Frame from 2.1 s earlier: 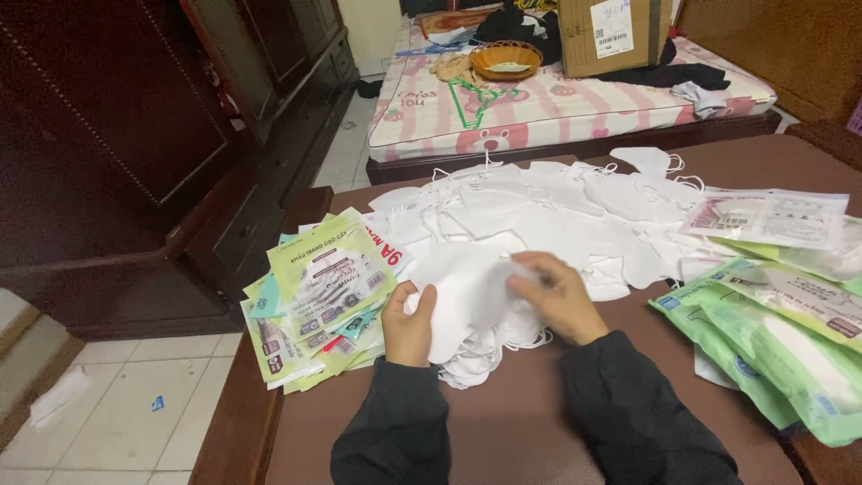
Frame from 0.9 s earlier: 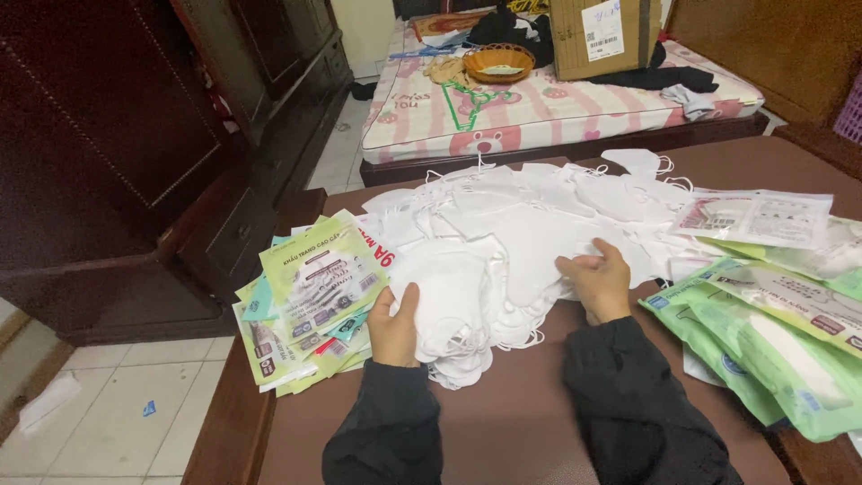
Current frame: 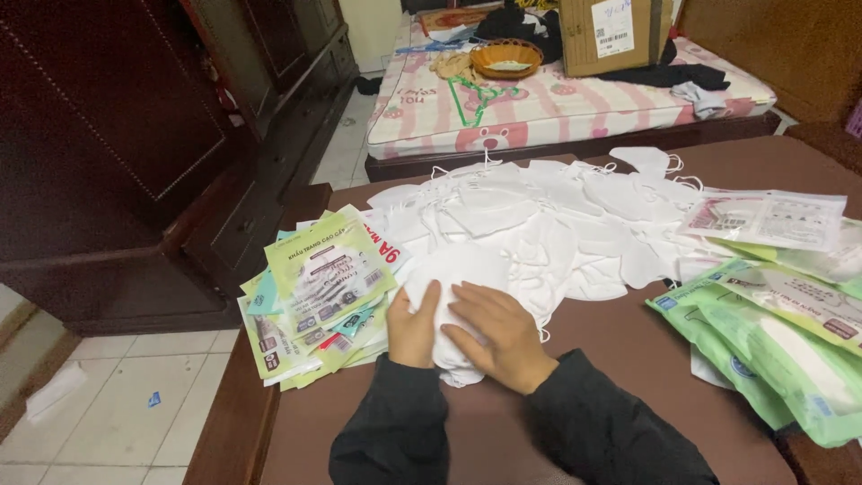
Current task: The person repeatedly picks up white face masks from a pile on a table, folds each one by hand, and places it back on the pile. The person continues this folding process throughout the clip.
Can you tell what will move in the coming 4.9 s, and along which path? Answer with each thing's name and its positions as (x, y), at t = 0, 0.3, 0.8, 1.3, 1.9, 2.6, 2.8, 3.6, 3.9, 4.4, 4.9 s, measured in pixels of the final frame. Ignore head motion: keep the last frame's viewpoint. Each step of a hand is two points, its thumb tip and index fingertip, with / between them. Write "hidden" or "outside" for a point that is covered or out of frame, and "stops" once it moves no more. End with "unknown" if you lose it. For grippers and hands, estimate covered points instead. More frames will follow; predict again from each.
stack of white face masks: (451, 290) (396, 285) (397, 289) (400, 288) (453, 306) (381, 288) (399, 290) (403, 289) (398, 288) (410, 286) (403, 288)
white face mask: hidden (466, 318) (460, 321) (463, 313) (454, 292) hidden hidden hidden hidden hidden hidden
white face mask: hidden hidden hidden hidden hidden (466, 314) (502, 271) (406, 274) hidden hidden hidden
white face mask: hidden hidden hidden hidden hidden hidden hidden (481, 321) (475, 318) (484, 263) (405, 274)
left hand: (434, 279)/(429, 275) (355, 280)/(353, 275) (358, 279)/(352, 273) (366, 281)/(358, 276) (422, 278)/(412, 270) (354, 278)/(338, 275) (376, 285)/(329, 278) (368, 280)/(372, 290) (363, 285)/(364, 288) (383, 282)/(384, 292) (371, 283)/(367, 281)
right hand: (450, 325)/(450, 306) (487, 291)/(492, 274) (473, 308)/(478, 284) (478, 293)/(482, 284) (499, 273)/(501, 268) (489, 292)/(496, 285) (548, 258)/(551, 253) (488, 297)/(504, 287) (482, 318)/(494, 297) (515, 264)/(521, 268) (495, 281)/(496, 279)

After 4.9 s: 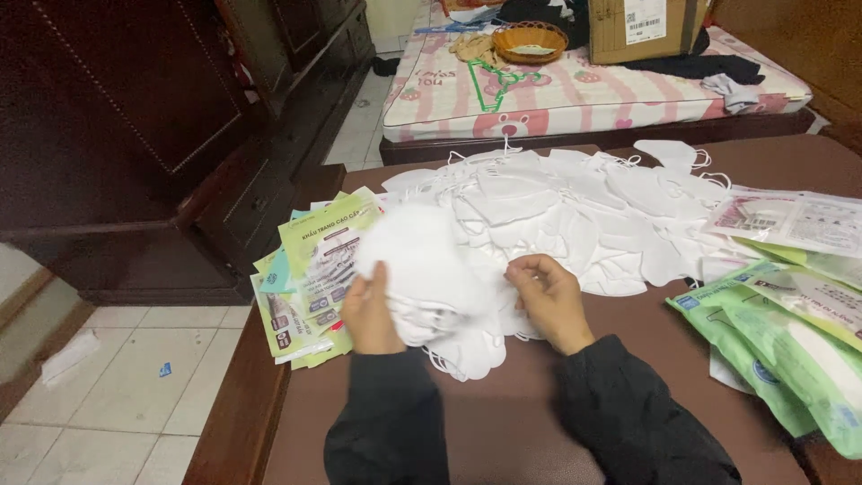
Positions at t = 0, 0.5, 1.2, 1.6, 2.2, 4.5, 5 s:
stack of white face masks: (418, 272) (400, 269) (407, 271) (416, 239) (476, 296) hidden hidden
white face mask: hidden (466, 334) (456, 354) (523, 238) (479, 287) hidden hidden
left hand: (386, 266)/(382, 264) (366, 263)/(370, 264) (367, 265)/(367, 263) (382, 237)/(384, 238) (454, 259)/(451, 258) unknown
right hand: (511, 270)/(512, 268) (472, 308)/(484, 272) (470, 321)/(477, 308) (572, 240)/(574, 235) (517, 265)/(519, 261) (475, 255)/(471, 240) (479, 273)/(476, 254)

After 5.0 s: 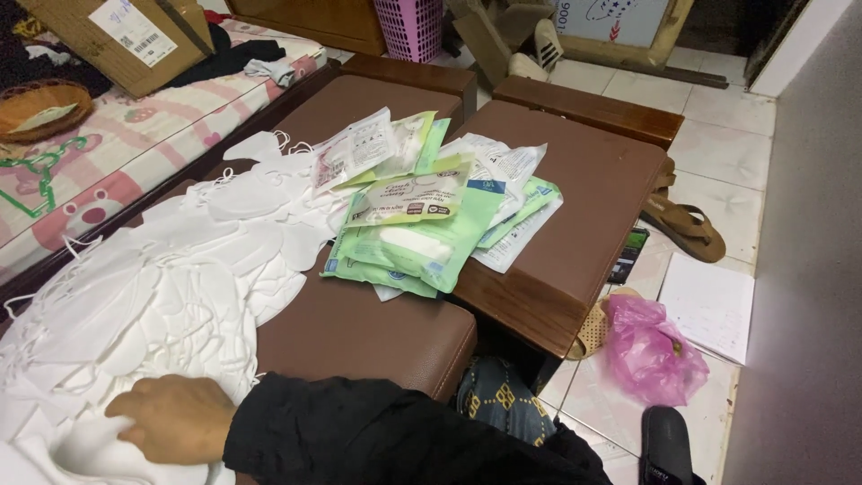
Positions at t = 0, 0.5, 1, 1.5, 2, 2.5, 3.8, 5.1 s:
white face mask: (114, 447) (59, 434) outside hidden hidden hidden hidden hidden
white face mask: hidden hidden (167, 450) (141, 454) outside hidden hidden hidden
white face mask: hidden hidden hidden hidden hidden (142, 459) outside outside
right hand: (124, 434)/(109, 413) (113, 371)/(119, 352) (148, 411)/(148, 381) (157, 399)/(162, 386) (126, 414)/(129, 409) (155, 441)/(150, 394) (143, 389)/(143, 376) (160, 444)/(151, 409)

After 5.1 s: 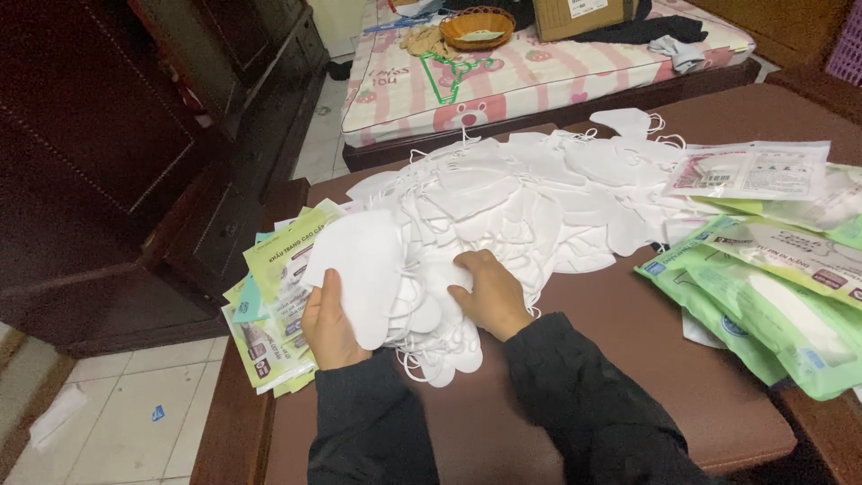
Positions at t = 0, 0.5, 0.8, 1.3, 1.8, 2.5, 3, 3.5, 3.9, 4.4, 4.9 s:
stack of white face masks: (366, 278) (367, 277) (365, 278) (365, 278) (406, 286) (351, 277) (374, 275) (372, 280) (355, 279) (369, 280) (399, 284)
white face mask: (444, 296) (444, 296) (444, 296) (443, 285) (412, 276) hidden hidden hidden hidden hidden hidden
white face mask: hidden hidden hidden hidden hidden (441, 298) (473, 237) (374, 267) hidden hidden hidden
white face mask: hidden hidden hidden hidden hidden hidden hidden hidden (446, 306) (464, 237) (401, 274)
left hand: (331, 266)/(338, 268) (331, 265)/(339, 268) (332, 265)/(339, 267) (332, 267)/(339, 268) (373, 261)/(376, 264) (315, 274)/(321, 272) (356, 278)/(343, 262) (346, 273)/(343, 269) (314, 271)/(318, 267) (340, 272)/(340, 270) (371, 273)/(368, 273)
right hand: (454, 288)/(460, 262) (459, 276)/(462, 268) (456, 282)/(464, 258) (467, 261)/(466, 257) (465, 252)/(467, 242) (456, 294)/(459, 280) (501, 228)/(506, 225) (453, 268)/(458, 258) (454, 306)/(457, 287) (496, 237)/(498, 235) (465, 257)/(467, 246)

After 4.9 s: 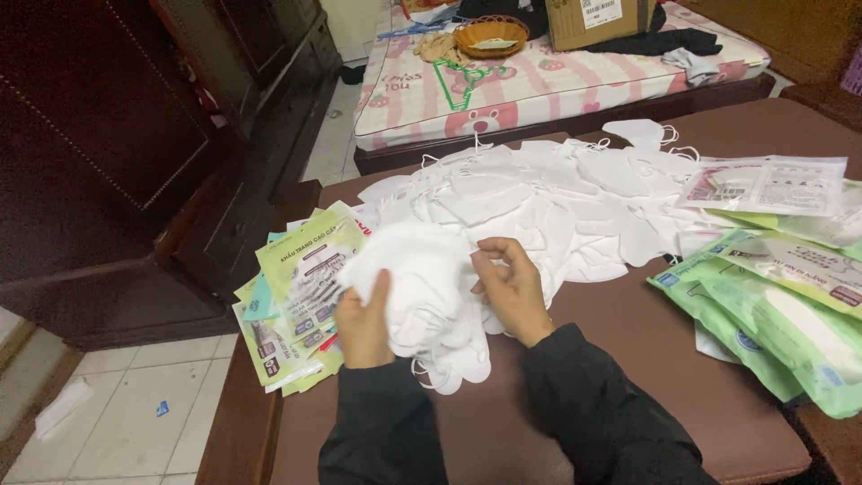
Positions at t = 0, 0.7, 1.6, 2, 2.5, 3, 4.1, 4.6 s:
stack of white face masks: (409, 286) (363, 280) (369, 280) (372, 279) (422, 287) (376, 280) (396, 288) (389, 282)
white face mask: hidden (450, 281) (370, 271) hidden hidden hidden hidden hidden
white face mask: hidden hidden (453, 305) (465, 285) (427, 277) hidden hidden hidden
white face mask: hidden hidden hidden hidden hidden (457, 325) (404, 281) hidden
white face mask: hidden hidden hidden hidden hidden hidden (466, 319) (480, 269)
left hand: (382, 274)/(379, 274) (334, 272)/(334, 268) (340, 274)/(340, 273) (343, 273)/(340, 271) (397, 268)/(391, 265) (361, 280)/(305, 267) (377, 275)/(372, 272) (367, 272)/(359, 273)
right hand: (476, 262)/(478, 250) (471, 278)/(478, 263) (464, 307)/(471, 276) (494, 256)/(496, 252) (479, 258)/(481, 254) (461, 309)/(471, 279) (471, 279)/(480, 258) (513, 243)/(515, 241)

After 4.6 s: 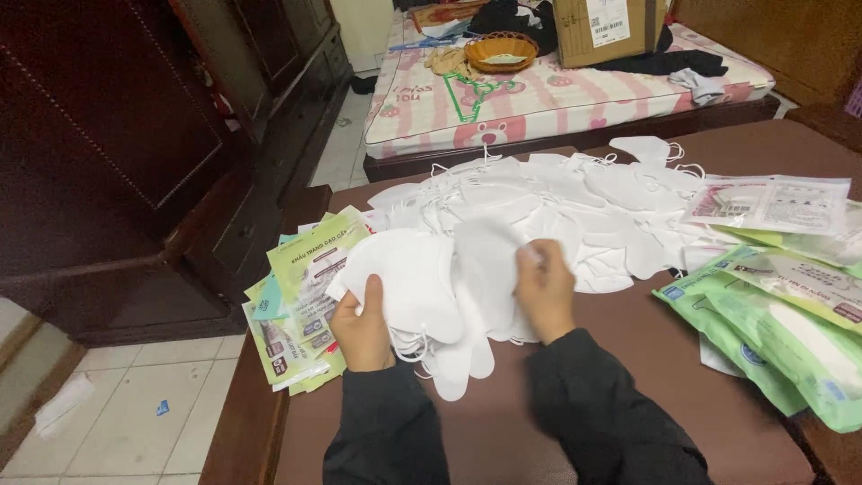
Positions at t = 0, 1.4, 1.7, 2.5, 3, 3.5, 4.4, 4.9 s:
stack of white face masks: (401, 286) (393, 282) (420, 285) (447, 301) (448, 307) (459, 312) (451, 308) (451, 306)
white face mask: (490, 276) (397, 274) hidden hidden hidden hidden hidden hidden
small bunch of white face masks: hidden (495, 256) (530, 241) (481, 281) (478, 285) (491, 279) (533, 260) (535, 274)
left hand: (380, 274)/(372, 275) (365, 271)/(358, 270) (396, 269)/(389, 269) (413, 270)/(415, 260) (411, 270)/(418, 264) (425, 286)/(410, 261) (422, 286)/(422, 273) (407, 270)/(418, 269)
right hand: (523, 252)/(525, 250) (541, 243)/(545, 239) (579, 227)/(579, 223) (522, 249)/(521, 245) (514, 255)/(511, 250) (534, 246)/(533, 242) (559, 236)/(558, 232) (550, 240)/(538, 235)

